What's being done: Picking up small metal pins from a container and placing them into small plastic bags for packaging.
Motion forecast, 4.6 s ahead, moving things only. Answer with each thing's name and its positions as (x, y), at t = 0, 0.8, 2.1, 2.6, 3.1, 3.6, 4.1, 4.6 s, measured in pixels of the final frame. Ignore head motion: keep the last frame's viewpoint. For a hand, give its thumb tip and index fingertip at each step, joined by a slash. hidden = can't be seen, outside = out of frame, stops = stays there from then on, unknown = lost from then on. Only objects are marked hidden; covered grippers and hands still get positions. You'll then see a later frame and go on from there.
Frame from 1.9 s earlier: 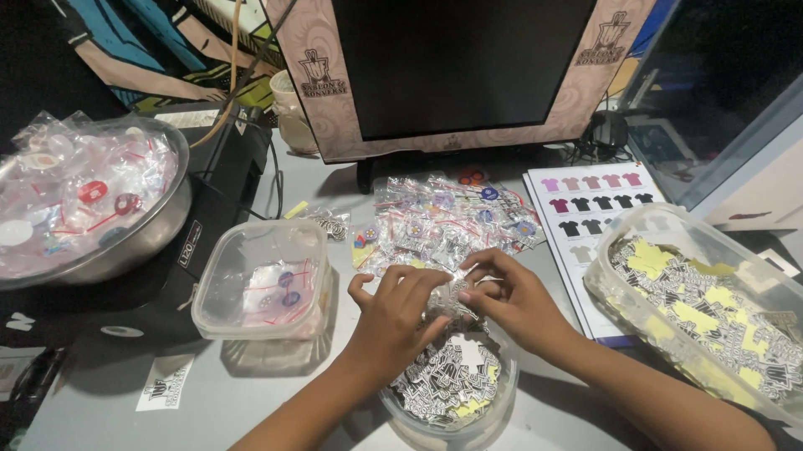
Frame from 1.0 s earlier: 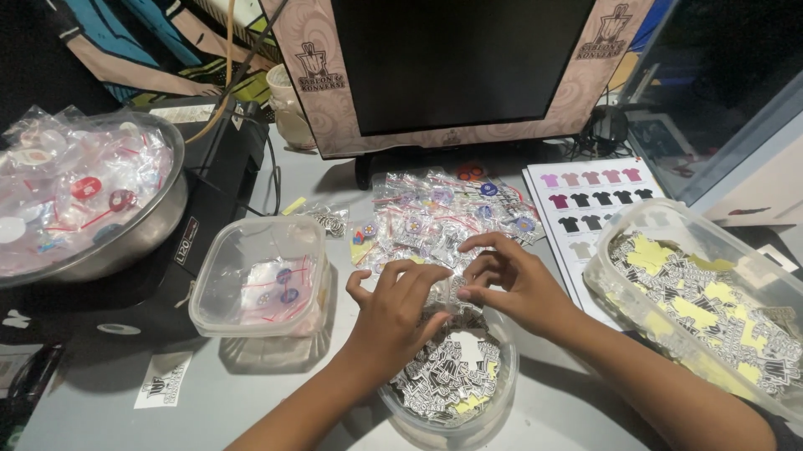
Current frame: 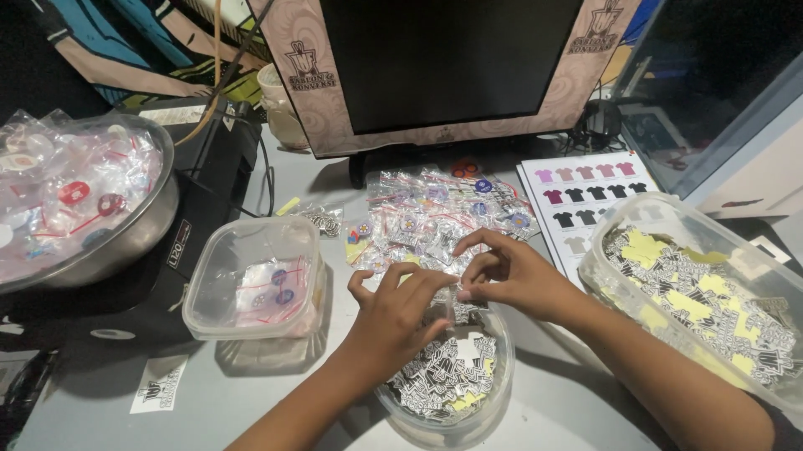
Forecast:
small clear zip bag: (442, 302) (445, 309) (440, 305) (425, 283) (424, 285) (426, 284) (431, 289) (434, 292)
black and white logo sticker: hidden hidden hidden hidden (470, 274) (468, 270) (451, 288) (453, 293)
left hand: (446, 324)/(452, 283) (461, 327)/(455, 285) (454, 322)/(444, 280) (433, 302)/(425, 264) (437, 303)/(428, 265) (436, 306)/(430, 264) (437, 307)/(438, 272) (438, 309)/(440, 272)
right hand: (459, 300)/(455, 260) (456, 296)/(460, 301) (449, 298)/(442, 294) (467, 366)/(463, 341) (477, 261)/(462, 268) (471, 275)/(477, 273) (456, 294)/(454, 296) (455, 299)/(454, 299)

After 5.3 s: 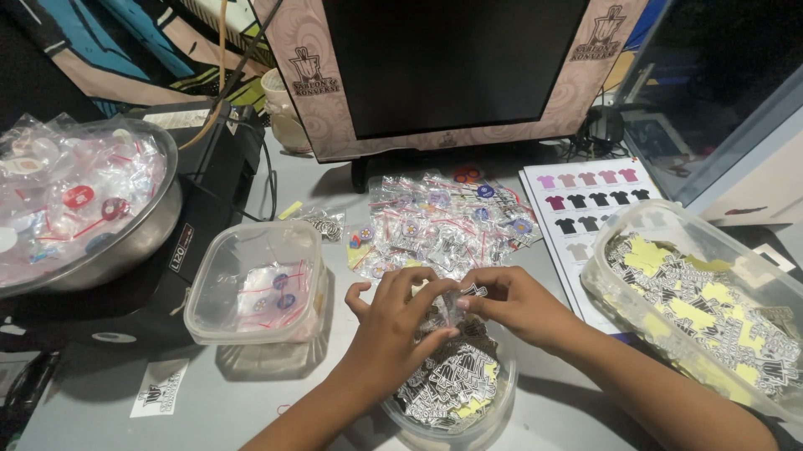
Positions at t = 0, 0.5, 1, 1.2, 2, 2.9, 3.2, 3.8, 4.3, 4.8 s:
small clear zip bag: (440, 309) (442, 311) (441, 313) (442, 316) (444, 315) (451, 320) (457, 326) (434, 302) (425, 290) (432, 297)
black and white logo sticker: (469, 293) (464, 293) (464, 296) (462, 297) (455, 305) hidden hidden hidden hidden hidden
left hand: (453, 331)/(453, 289) (454, 328)/(450, 288) (455, 327)/(450, 288) (455, 327)/(445, 287) (461, 328)/(453, 288) (469, 340)/(464, 296) (477, 349)/(469, 304) (454, 326)/(439, 272) (442, 315)/(427, 265) (444, 318)/(434, 278)
right hand: (456, 302)/(453, 304) (449, 302)/(454, 305) (449, 303)/(452, 308) (448, 308)/(446, 298) (452, 316)/(444, 316) (452, 323)/(447, 321) (461, 327)/(470, 332) (451, 332)/(457, 313) (459, 314)/(458, 310) (469, 291)/(473, 287)

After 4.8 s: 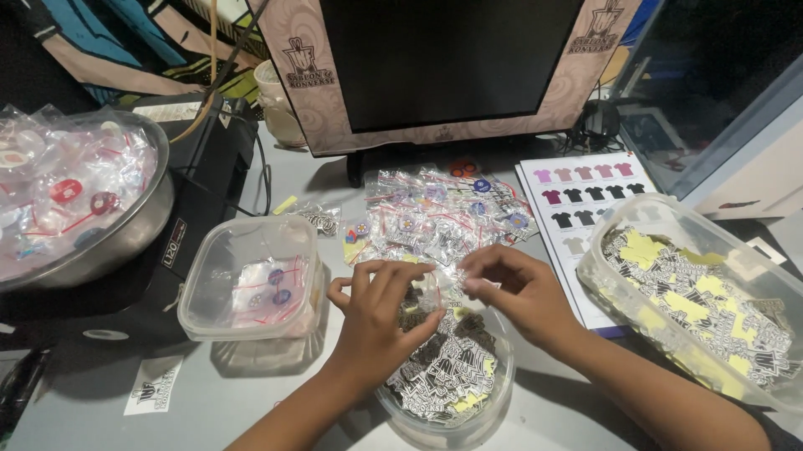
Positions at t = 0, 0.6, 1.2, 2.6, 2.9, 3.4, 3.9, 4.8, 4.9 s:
small clear zip bag: (429, 292) (439, 310) (444, 307) (438, 307) (450, 309) (452, 314) (447, 318) (443, 299) (446, 301)
left hand: (441, 313)/(431, 272) (455, 325)/(446, 283) (449, 319)/(449, 283) (432, 303)/(434, 292) (441, 312)/(444, 298) (446, 315)/(444, 309) (448, 318)/(446, 288) (437, 304)/(438, 285) (442, 309)/(443, 287)
right hand: (466, 285)/(470, 282) (469, 291)/(470, 284) (455, 298)/(455, 284) (447, 310)/(455, 307) (448, 317)/(471, 312) (445, 322)/(477, 319) (447, 328)/(472, 321) (448, 307)/(467, 309) (448, 309)/(472, 311)

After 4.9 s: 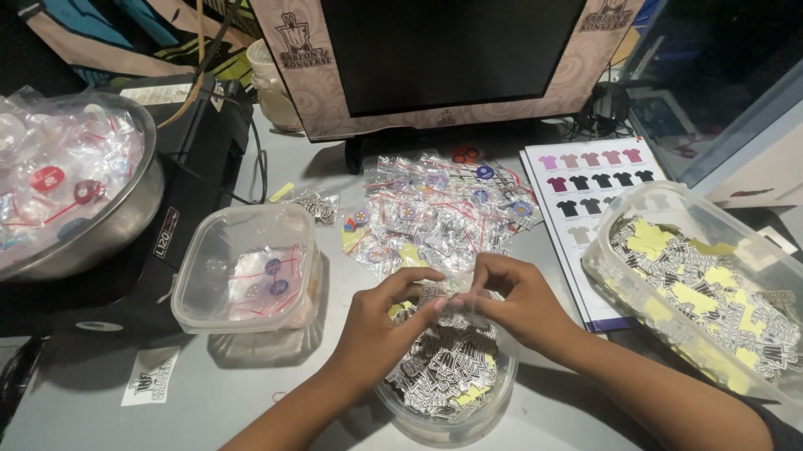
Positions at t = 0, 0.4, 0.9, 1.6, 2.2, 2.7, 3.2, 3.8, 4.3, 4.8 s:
left hand: (445, 303)/(446, 280) (443, 305)/(440, 302) (437, 298)/(422, 280) (436, 297)/(433, 280) (446, 306)/(414, 249) (439, 299)/(398, 245) (444, 301)/(418, 257) (430, 291)/(426, 249) (413, 279)/(412, 251) (436, 293)/(435, 259)
right hand: (451, 303)/(476, 305) (448, 315)/(466, 311) (452, 312)/(467, 305) (458, 299)/(460, 298) (456, 305)/(478, 303) (451, 304)/(445, 299) (451, 311)/(457, 306) (453, 297)/(475, 300) (459, 280)/(454, 275) (459, 290)/(466, 292)

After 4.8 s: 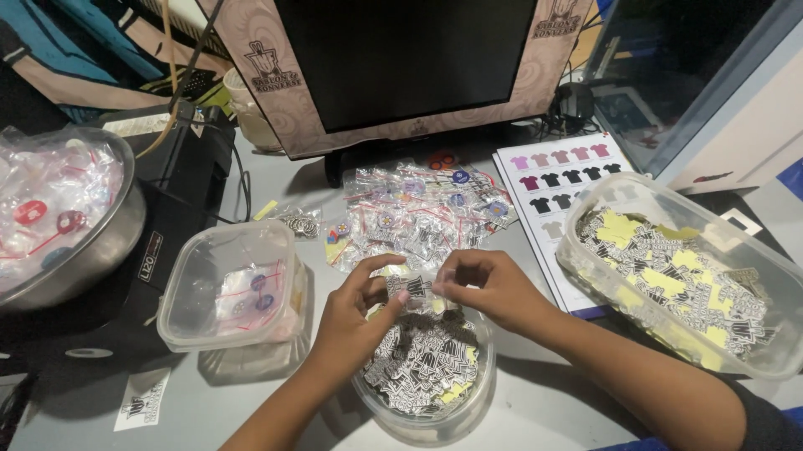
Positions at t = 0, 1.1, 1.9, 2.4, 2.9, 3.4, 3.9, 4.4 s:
left hand: (408, 295)/(407, 263) (378, 286)/(366, 248) (253, 320)/(251, 301) (219, 289)/(226, 289) (337, 273)/(352, 248) (253, 283)/(232, 299) (224, 286)/(245, 291) (230, 267)/(225, 268)
right hand: (432, 290)/(439, 292) (473, 221)/(477, 197) (471, 230)/(487, 203) (468, 238)/(480, 208) (466, 241)/(477, 210) stops

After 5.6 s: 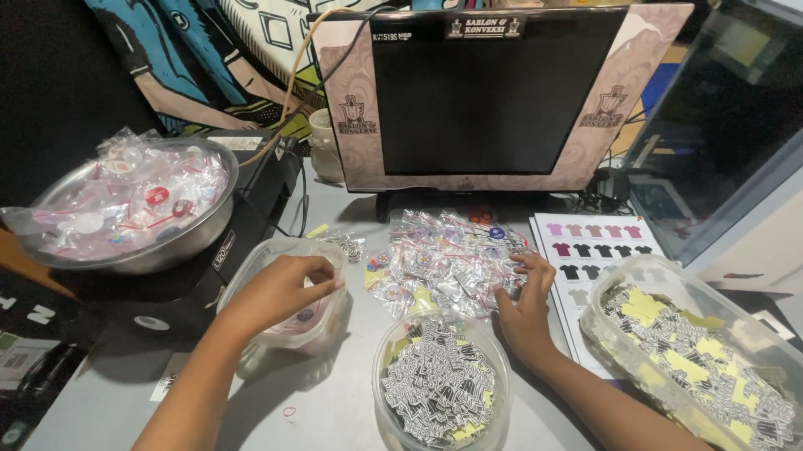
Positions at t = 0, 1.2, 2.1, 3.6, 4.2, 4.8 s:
small clear zip bag: (319, 286) (440, 344) (438, 336) (430, 329) (432, 337) (438, 341)
left hand: (341, 287)/(336, 282) (433, 332)/(441, 336) (449, 355)/(440, 310) (444, 348)/(436, 307) (444, 355)/(443, 316) (443, 356)/(448, 316)
right hand: (497, 291)/(509, 261) (453, 343)/(458, 347) (456, 347)/(457, 333) (449, 366)/(454, 354) (468, 324)/(474, 320) (460, 339)/(470, 300)

